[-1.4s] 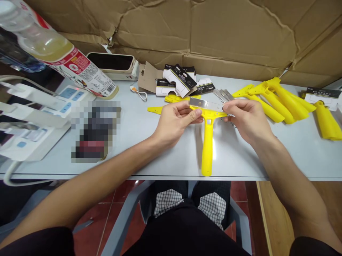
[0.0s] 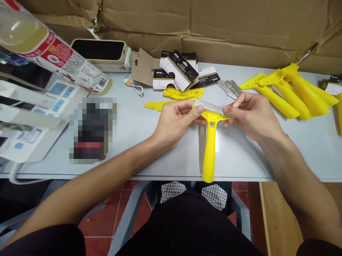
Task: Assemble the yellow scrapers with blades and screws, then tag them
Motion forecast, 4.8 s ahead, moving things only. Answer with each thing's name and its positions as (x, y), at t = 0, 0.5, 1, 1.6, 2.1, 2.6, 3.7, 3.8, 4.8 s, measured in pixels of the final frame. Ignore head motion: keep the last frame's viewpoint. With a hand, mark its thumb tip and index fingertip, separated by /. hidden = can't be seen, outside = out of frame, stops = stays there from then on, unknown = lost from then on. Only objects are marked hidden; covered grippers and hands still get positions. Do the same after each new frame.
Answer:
yellow scraper handle: (210, 143) (207, 142) (203, 142) (210, 142) (211, 138) (213, 138) (216, 141) (216, 141) (218, 137)
left hand: (212, 105)/(205, 110) (209, 104)/(201, 112) (204, 102)/(199, 109) (201, 107)/(200, 111) (194, 103)/(196, 106) (196, 103)/(198, 108) (198, 107)/(199, 111) (198, 107)/(198, 112) (166, 112)/(167, 105)
right hand: (216, 110)/(232, 111) (215, 110)/(227, 106) (213, 110)/(217, 107) (215, 111)/(219, 111) (219, 104)/(221, 104) (220, 110)/(222, 107) (219, 111)/(224, 112) (219, 111)/(224, 112) (224, 108)/(229, 109)

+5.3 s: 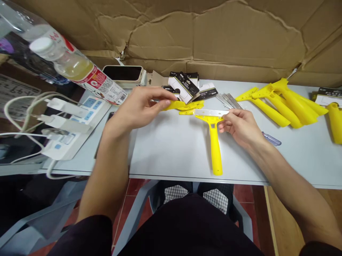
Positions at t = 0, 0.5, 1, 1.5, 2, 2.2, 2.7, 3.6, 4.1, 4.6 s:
yellow scraper handle: (215, 143) (215, 144) (213, 146) (213, 147) (209, 148) (208, 148) (209, 148) (209, 148) (210, 148) (208, 146)
steel scraper blade: (211, 113) (210, 113) (216, 116) hidden hidden hidden hidden (209, 118) (208, 114) (204, 116)
yellow clamp plate: (174, 105) (187, 100) (203, 114) (208, 117) (206, 118) (205, 117) (204, 118) (203, 119) (204, 120) (179, 148)
left hand: (176, 105)/(178, 103) (187, 101)/(180, 97) (205, 111)/(202, 111) (212, 117)/(205, 117) (209, 118)/(201, 116) (207, 117)/(199, 116) (206, 118)/(199, 115) (205, 124)/(202, 115) (204, 126)/(202, 119) (204, 120)/(203, 115)
right hand: (219, 118)/(224, 119) (220, 118)/(222, 119) (218, 119)/(220, 119) (217, 121)/(218, 120) (214, 120)/(218, 121) (213, 120)/(214, 121) (217, 117)/(211, 121) (213, 114)/(211, 119) (214, 113)/(212, 119) (216, 114)/(216, 118)

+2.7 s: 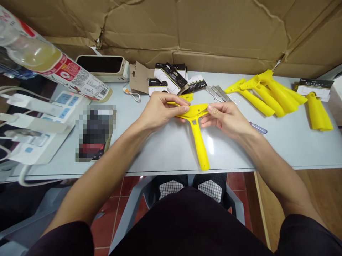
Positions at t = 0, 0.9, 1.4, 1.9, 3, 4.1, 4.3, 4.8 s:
yellow clamp plate: (192, 110) (192, 111) (193, 113) (169, 142) (184, 120) (196, 110) stops
left hand: (194, 110)/(187, 108) (194, 116)/(191, 108) (192, 118)/(191, 111) (193, 112)/(192, 108) (179, 121)/(185, 122) (195, 109)/(197, 109) (195, 107)/(196, 108) (196, 108)/(197, 106)
right hand: (205, 107)/(200, 112) (201, 106)/(200, 111) (202, 105)/(201, 111) (205, 106)/(206, 110) (205, 106)/(207, 109) (204, 106)/(200, 110) stops

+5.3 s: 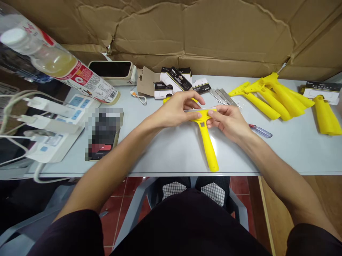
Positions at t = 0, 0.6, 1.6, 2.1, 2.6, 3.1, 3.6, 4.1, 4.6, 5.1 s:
yellow scraper handle: (207, 141) (209, 138) (209, 139) (206, 139) (204, 140) (207, 141) (211, 143) (212, 144) (212, 146) (212, 143)
small screw: hidden hidden hidden hidden hidden (227, 107) (221, 107) (214, 110) (207, 113) (201, 116)
left hand: (204, 118)/(203, 106) (196, 108)/(192, 112) (197, 111)/(194, 115) (195, 111)/(189, 116) (194, 111)/(190, 116) (197, 112)/(194, 117) (197, 114)/(196, 120) (198, 116)/(197, 122) (199, 117)/(198, 122) (199, 114)/(197, 120)
right hand: (206, 113)/(208, 113) (208, 111)/(212, 109) (208, 116)/(213, 109) (237, 93)/(237, 96) (232, 114)/(226, 115) (235, 115)/(227, 111) (221, 117)/(219, 111) (204, 117)/(196, 113) (201, 117)/(197, 106) (209, 114)/(205, 110)

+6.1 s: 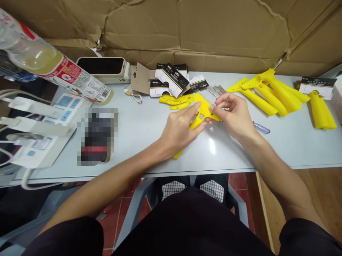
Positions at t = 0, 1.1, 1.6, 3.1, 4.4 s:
yellow scraper handle: (191, 131) (185, 137) (185, 135) (186, 140) (188, 140)
small screw: hidden hidden (228, 117) (218, 112) hidden
left hand: (202, 123)/(202, 106) (207, 124)/(202, 119) (203, 122)/(200, 121) (206, 125)/(200, 125) (207, 129)/(203, 126)
right hand: (206, 111)/(216, 105) (240, 72)/(218, 92) (236, 119)/(227, 121) (220, 113)/(219, 115) (211, 119)/(205, 117)

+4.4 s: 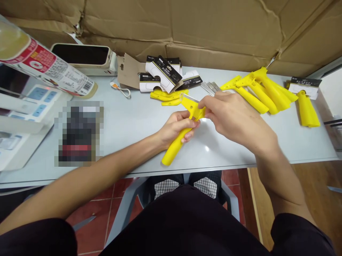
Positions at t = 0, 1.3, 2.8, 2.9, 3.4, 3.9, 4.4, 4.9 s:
purple-handled screwdriver: hidden hidden hidden hidden (245, 120) (239, 122) (231, 115) (229, 114)
left hand: (200, 126)/(196, 123) (198, 123)/(195, 124) (206, 118)/(193, 124) (205, 117)/(193, 124) (205, 117)/(193, 123) (206, 117)/(193, 123) (207, 119)/(193, 122) (207, 116)/(192, 122)
right hand: (204, 116)/(198, 114) (203, 111)/(202, 104) (199, 115)/(204, 103) (199, 115)/(204, 103) (241, 119)/(243, 114) (234, 122)/(229, 122) (227, 117)/(223, 119) (227, 117)/(224, 131)

